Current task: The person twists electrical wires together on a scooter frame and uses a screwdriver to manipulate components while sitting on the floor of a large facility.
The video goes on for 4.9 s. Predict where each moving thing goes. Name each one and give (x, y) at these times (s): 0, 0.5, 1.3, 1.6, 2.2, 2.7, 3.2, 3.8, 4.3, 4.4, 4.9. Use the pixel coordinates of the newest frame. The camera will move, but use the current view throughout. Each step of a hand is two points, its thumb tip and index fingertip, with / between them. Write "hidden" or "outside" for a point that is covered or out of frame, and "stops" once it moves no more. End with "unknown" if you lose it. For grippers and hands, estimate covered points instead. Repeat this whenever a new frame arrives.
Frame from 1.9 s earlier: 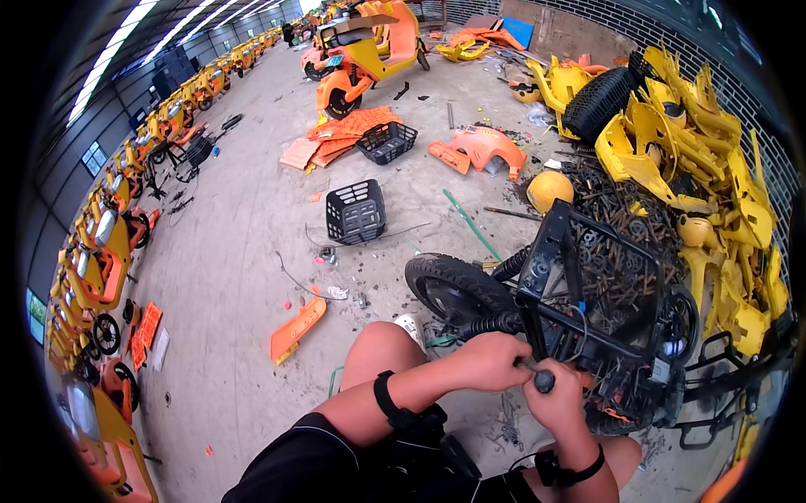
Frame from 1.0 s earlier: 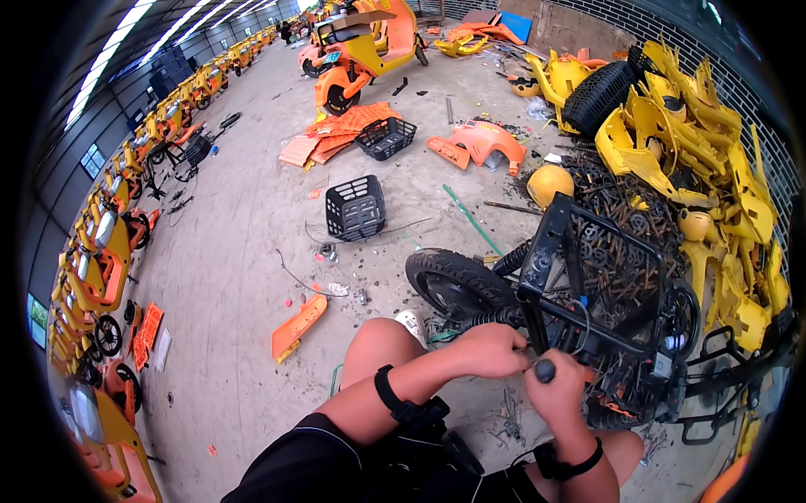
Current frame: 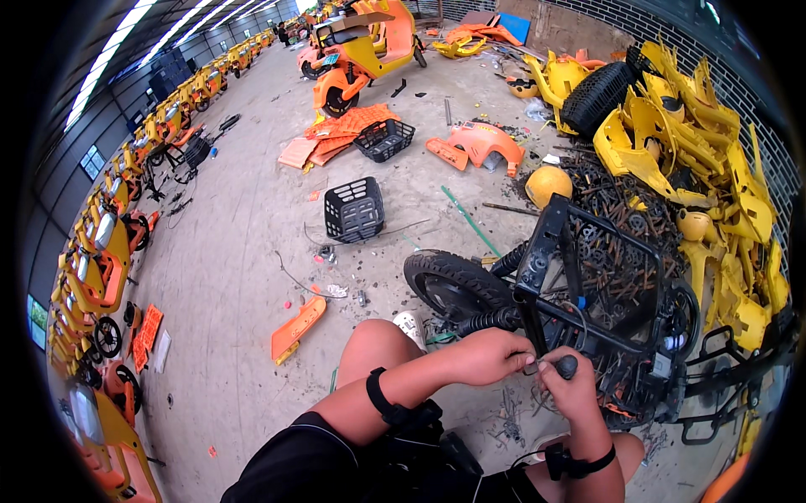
long black-handled screwdriver: (558, 376) (555, 368) (563, 374) (566, 378) (571, 385) (566, 378) (562, 376) (608, 387) (707, 343) (704, 303) (649, 217)
thin grey cable: (533, 363) (531, 356) (538, 360) (542, 361) (552, 363) (547, 354) (544, 353) (535, 300) (525, 263) stops
left hand: (530, 363)/(527, 360) (526, 356)/(522, 358) (533, 361)/(528, 363) (539, 361)/(534, 364) (548, 365)/(546, 362) (543, 356)/(539, 355) (540, 357)/(535, 354) (532, 307)/(532, 301) (522, 265)/(525, 262) stops
right hand: (540, 369)/(541, 366) (534, 358)/(545, 348) (543, 362)/(547, 357) (548, 364)/(550, 363) (558, 364)/(557, 369) (553, 353)/(552, 353) (552, 351)/(551, 356) (624, 360)/(625, 355) unknown

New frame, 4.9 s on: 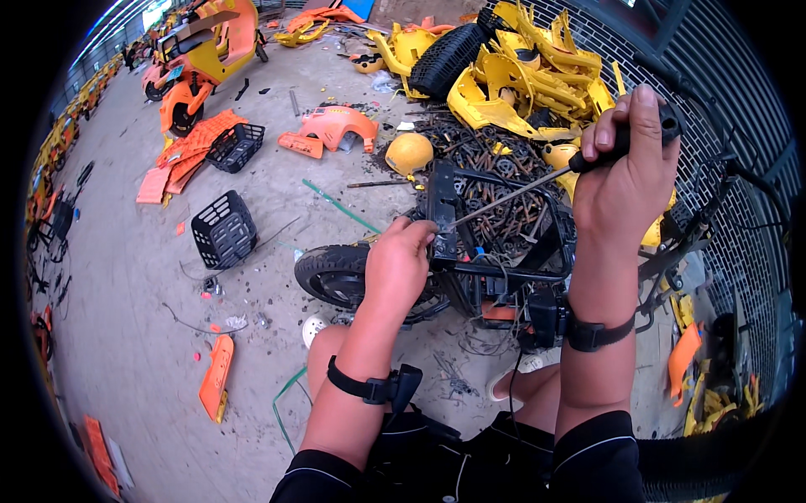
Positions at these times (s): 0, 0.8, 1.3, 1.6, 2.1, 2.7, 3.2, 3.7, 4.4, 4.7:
long black-handled screwdriver: (567, 170) (558, 181) (553, 172) (539, 156) (514, 133) (513, 129) (503, 120) (518, 131) (564, 159) (558, 159)
right hand: (649, 96)/(639, 95) (657, 127)/(635, 115) (638, 105)/(618, 109) (608, 68)/(591, 86) (541, 26)/(545, 56) (533, 30)/(536, 51) (510, 15)/(522, 43) (547, 35)/(550, 60) (634, 89)/(618, 105) (620, 87)/(602, 113)

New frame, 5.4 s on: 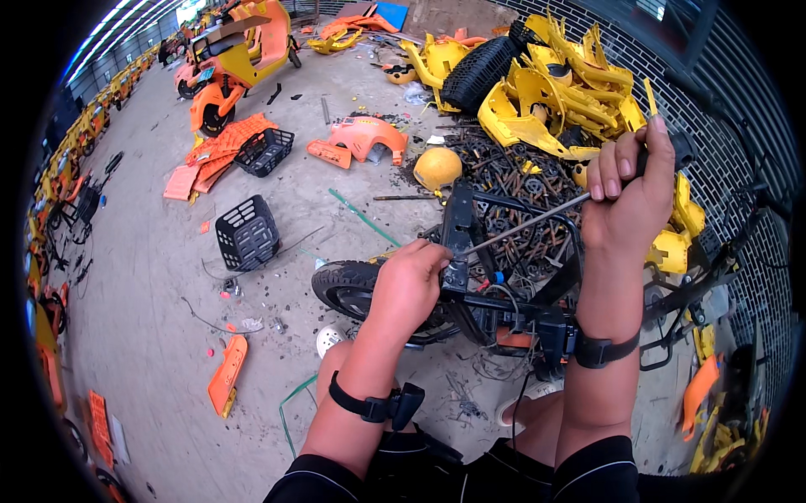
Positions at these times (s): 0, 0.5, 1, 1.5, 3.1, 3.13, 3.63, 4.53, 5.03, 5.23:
long black-handled screwdriver: (582, 199) (577, 200) (578, 197) (561, 175) (590, 262) (590, 262) (586, 258) stops
right hand: (658, 122)/(638, 143) (650, 120)/(630, 141) (647, 118)/(629, 145) (607, 90)/(602, 115) (691, 251)/(675, 249) (690, 250)/(673, 247) (683, 253)/(664, 239) (687, 252)/(668, 242) (676, 241)/(658, 236) (677, 242)/(658, 237)

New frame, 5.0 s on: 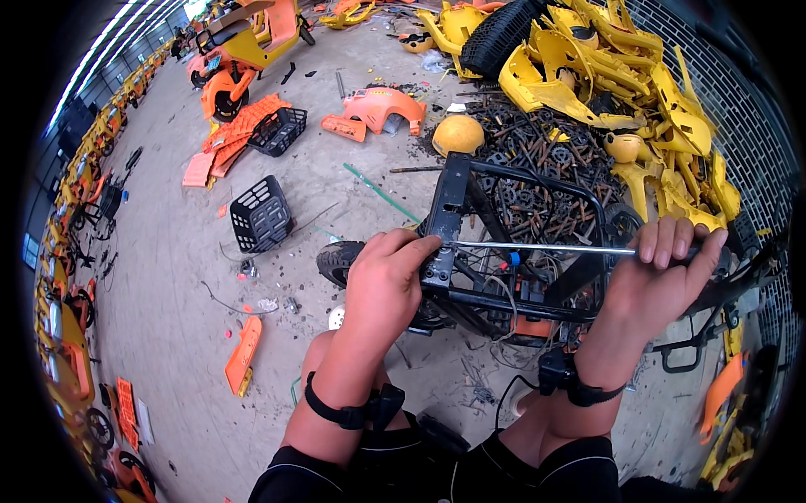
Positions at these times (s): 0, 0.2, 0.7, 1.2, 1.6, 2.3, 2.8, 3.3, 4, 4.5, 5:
long black-handled screwdriver: (598, 249) (601, 248) (600, 249) (585, 236) (580, 227) (575, 227) (581, 229) (575, 227) (582, 237) (591, 225) (591, 256)
left hand: (413, 263)/(435, 241) (414, 258)/(435, 242) (410, 266)/(436, 242) (409, 264)/(437, 242) (411, 265)/(435, 241) (412, 256)/(435, 241) (412, 254)/(434, 240) (411, 254)/(428, 240) (414, 252)/(427, 242) (415, 253)/(428, 245) (429, 258)/(436, 246)
right hand: (723, 240)/(702, 230) (724, 241)/(702, 232) (722, 240)/(702, 231) (697, 208)/(675, 211) (673, 189)/(659, 198) (660, 194)/(652, 204) (658, 197)/(664, 213) (646, 212)/(651, 206) (655, 225)/(660, 196) (657, 197)/(664, 186) (680, 250)/(670, 247)

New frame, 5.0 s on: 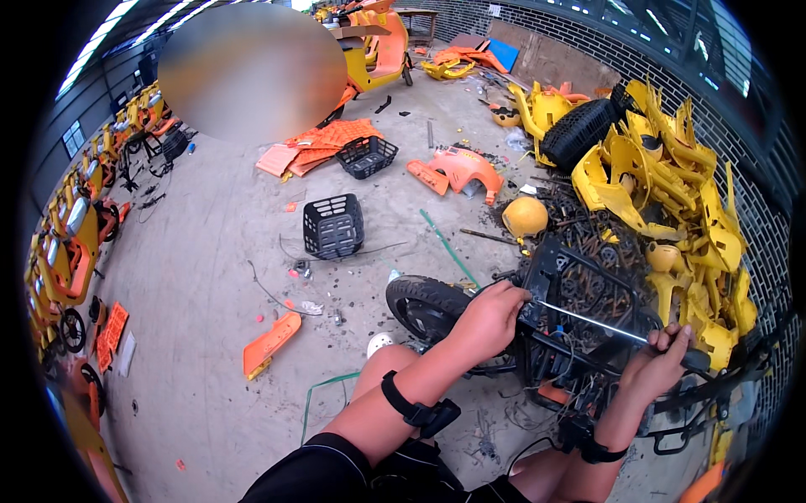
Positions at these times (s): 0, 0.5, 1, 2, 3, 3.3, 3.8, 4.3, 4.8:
long black-handled screwdriver: (623, 333) (662, 341) (681, 352) (610, 331) stops
thin grey cable: (528, 299) (539, 305) (535, 325) (544, 327) (494, 421) (486, 416) (503, 404) (504, 398) (518, 402)
left hand: (521, 304)/(527, 297) (536, 314)/(533, 301) (530, 330)/(528, 317) (537, 335)/(541, 323) (489, 429)/(508, 402) (484, 429)/(503, 404) (496, 412)/(491, 403) (498, 402)/(491, 397) (514, 413)/(507, 402)
right hand: (689, 329)/(682, 326) (726, 356)/(718, 343) (674, 349)/(687, 338) (624, 351)/(619, 326) (499, 433)/(498, 428) (490, 431)/(488, 429) (506, 416)/(504, 420) (505, 406)/(507, 404) (515, 412)/(517, 408)

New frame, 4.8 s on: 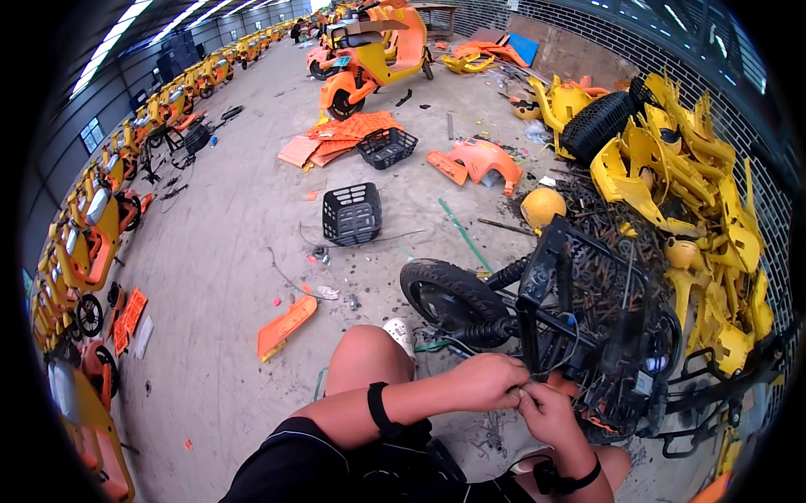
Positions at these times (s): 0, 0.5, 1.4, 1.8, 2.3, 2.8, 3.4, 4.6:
thin grey cable: (521, 387) (520, 392) (516, 377) (514, 352) (509, 345) (505, 353) (516, 376) (524, 416)
left hand: (516, 397)/(510, 385) (514, 400)/(504, 388) (508, 387)/(501, 380) (508, 383)/(515, 369) (498, 379)/(493, 375) (493, 381)/(488, 376) (495, 400)/(491, 392) (503, 425)/(501, 417)
right hand: (518, 397)/(520, 394) (518, 402)/(521, 399) (515, 395)/(520, 393) (519, 385)/(523, 381) (509, 393)/(512, 383) (506, 394)/(511, 389) (508, 408)/(522, 406) (517, 436)/(535, 442)

